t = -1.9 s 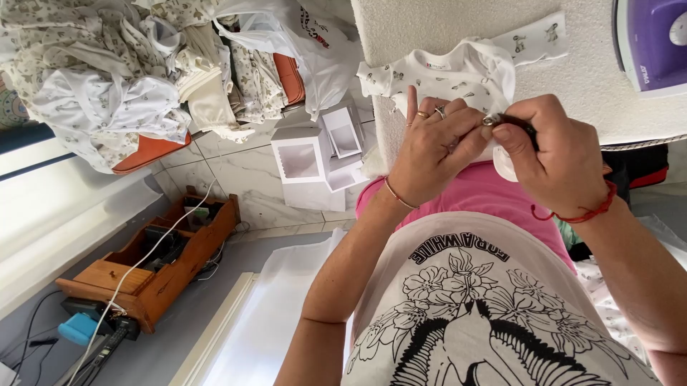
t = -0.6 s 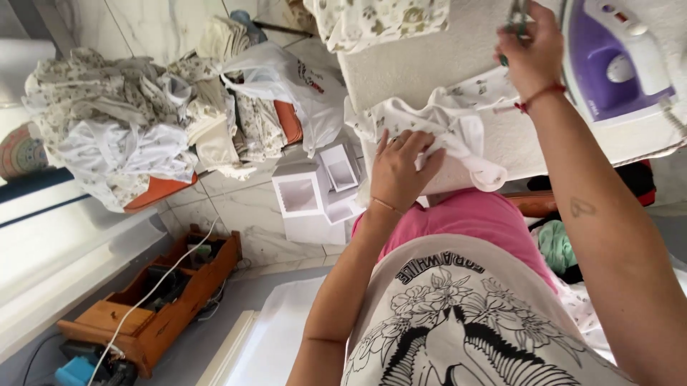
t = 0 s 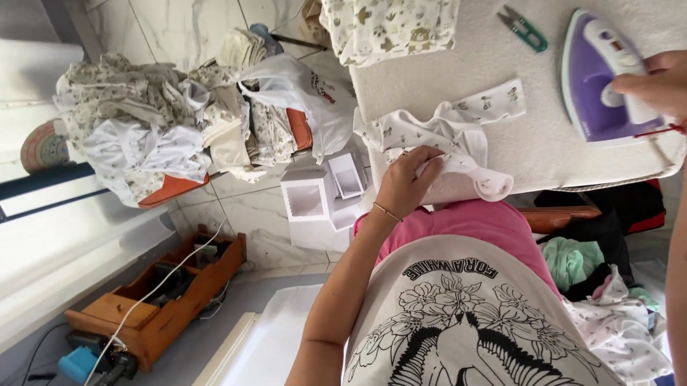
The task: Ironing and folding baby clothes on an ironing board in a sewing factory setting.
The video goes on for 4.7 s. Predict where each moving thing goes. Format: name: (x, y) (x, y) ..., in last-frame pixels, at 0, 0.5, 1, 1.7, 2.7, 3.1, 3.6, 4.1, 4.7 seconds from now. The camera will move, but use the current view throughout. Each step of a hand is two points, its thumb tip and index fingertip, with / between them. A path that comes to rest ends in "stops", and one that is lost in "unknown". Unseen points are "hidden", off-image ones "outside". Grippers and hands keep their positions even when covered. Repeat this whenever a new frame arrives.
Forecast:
white printed baby bodysuit: (445, 137) (436, 140) (431, 143) (433, 146) (432, 148) (432, 149) (425, 146) (428, 142) (432, 146)
purple and white iron: (606, 77) (616, 105) (604, 126) stops
left hand: (437, 161)/(443, 160) (433, 167)/(433, 171) (443, 186)/(446, 184) (450, 195)/(450, 198) (452, 200)/(451, 201) (450, 187)/(444, 184) (454, 187)/(451, 183) (449, 179)/(443, 177) (435, 167)/(432, 169)
right hand: (610, 88)/(629, 76) (608, 129)/(641, 125) (453, 186)/(446, 187) (462, 197)/(458, 198) (468, 207)/(461, 205) (462, 181)/(459, 178) (459, 183)/(453, 170) (457, 179)/(455, 169) (458, 179)/(449, 175)

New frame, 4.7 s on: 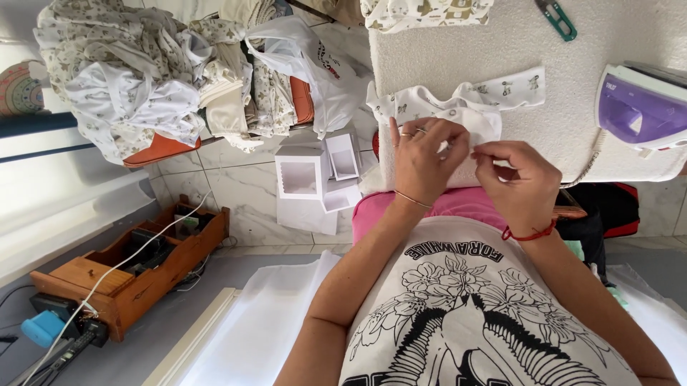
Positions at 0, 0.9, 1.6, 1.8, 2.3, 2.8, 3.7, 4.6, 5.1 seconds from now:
white printed baby bodysuit: (464, 116) (319, 239) (152, 383) outside (19, 306) outside outside outside outside
left hand: (464, 139)/(460, 141) (355, 291)/(350, 312) outside outside outside/(6, 304) outside outside outside outside
right hand: (486, 153)/(478, 147) (370, 252)/(352, 222) (166, 383)/(166, 365) (135, 377)/(136, 365) (32, 288)/(42, 280) outside outside outside outside

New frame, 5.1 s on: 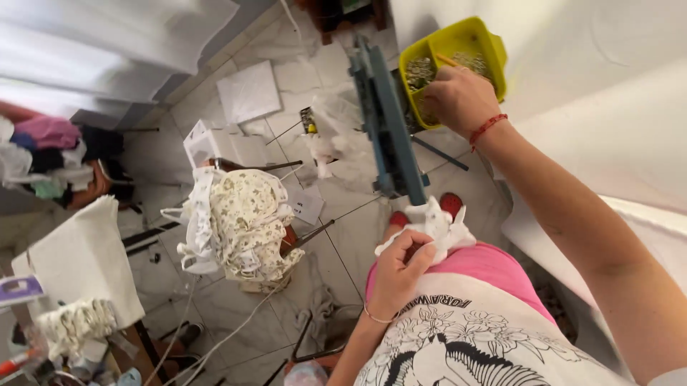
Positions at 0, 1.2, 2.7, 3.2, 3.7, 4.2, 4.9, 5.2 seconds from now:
white printed baby bodysuit: (435, 227) (394, 245) (389, 235) (396, 230) (394, 232) (407, 208) (400, 201) (395, 198)
left hand: (433, 246)/(435, 245) (395, 250)/(400, 247) (388, 235)/(394, 232) (394, 227)/(398, 223) (393, 225)/(402, 224) (395, 195)/(402, 198) (386, 188)/(392, 195) (384, 188)/(393, 193)
right hand: (423, 100)/(429, 101) (399, 145)/(399, 135) unknown

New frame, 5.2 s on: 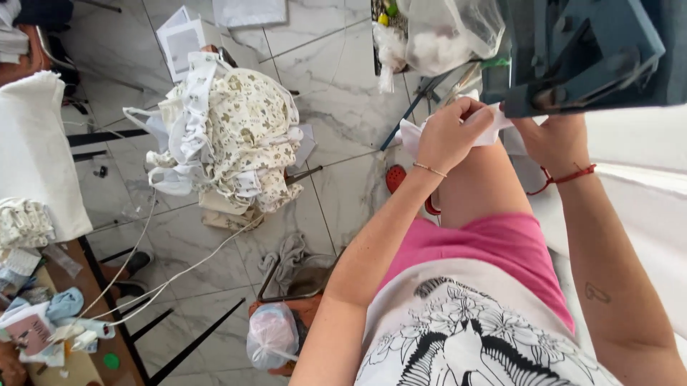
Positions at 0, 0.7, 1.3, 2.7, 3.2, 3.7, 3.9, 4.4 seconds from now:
white printed baby bodysuit: (483, 127) (412, 135) (477, 171) (123, 6) outside outside outside outside
left hand: (486, 107)/(487, 119) (496, 107)/(491, 109) (476, 162)/(478, 160) (138, 101)/(162, 92) outside outside outside outside
right hand: (509, 99)/(512, 98) (515, 74)/(507, 68) (507, 153)/(501, 150) outside outside outside outside outside

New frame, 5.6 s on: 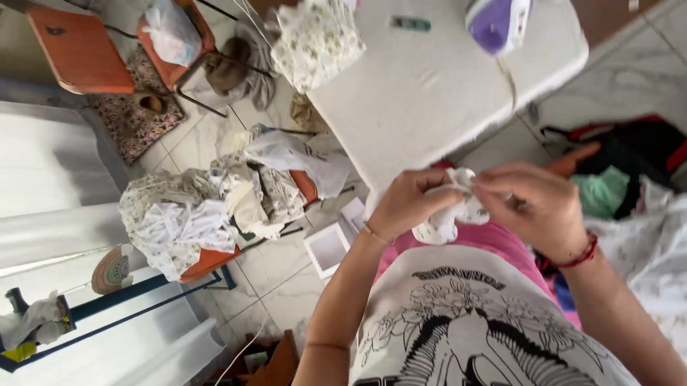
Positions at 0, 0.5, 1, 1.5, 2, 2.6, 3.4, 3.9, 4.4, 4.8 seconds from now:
white printed baby bodysuit: (453, 209) (435, 88) (398, 86) (386, 84) (373, 71) (377, 86) (378, 83) (395, 98) (397, 90) (403, 86)
left hand: (460, 191)/(449, 206) (433, 82)/(436, 101) (405, 80)/(403, 98) (401, 97)/(394, 79) (377, 84)/(368, 85) (381, 94)/(381, 74) (359, 68)/(355, 62) (392, 147)/(383, 151) (389, 127)/(383, 134) (351, 102)/(334, 96)
right hand: (476, 191)/(478, 181) (458, 85)/(443, 78) (423, 88)/(415, 81) (415, 76)/(397, 84) (392, 86)/(391, 75) (401, 69)/(380, 54) (410, 57)/(405, 54) (406, 79)/(389, 78) (387, 70)/(393, 71) (439, 61)/(433, 53)

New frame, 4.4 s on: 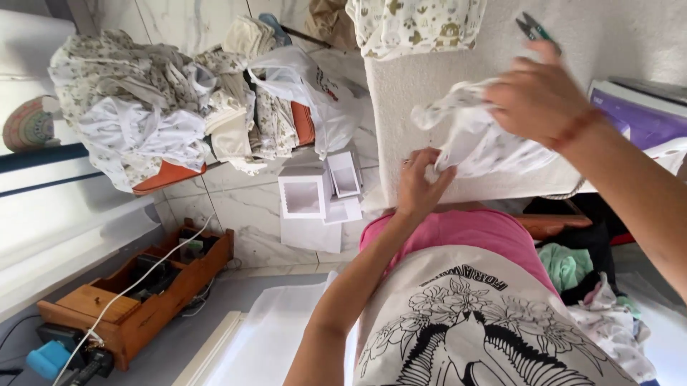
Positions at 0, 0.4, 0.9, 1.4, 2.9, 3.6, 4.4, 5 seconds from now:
white printed baby bodysuit: (488, 137) (528, 203) (466, 117) (456, 124) (466, 134) (458, 145) (447, 143) (450, 138)
left hand: (452, 170)/(440, 170) (456, 188)/(438, 165) (434, 119)/(435, 117) (422, 151)/(415, 151) (438, 153)/(440, 147) (441, 119)/(427, 114) (415, 136)/(408, 137) (405, 155)/(395, 156)
right hand: (494, 108)/(500, 115) (583, 188)/(582, 168) (512, 123)/(524, 102) (512, 146)/(517, 152) (462, 130)/(454, 120) (447, 125)/(443, 124) (438, 121)/(441, 115) (489, 100)/(491, 100)

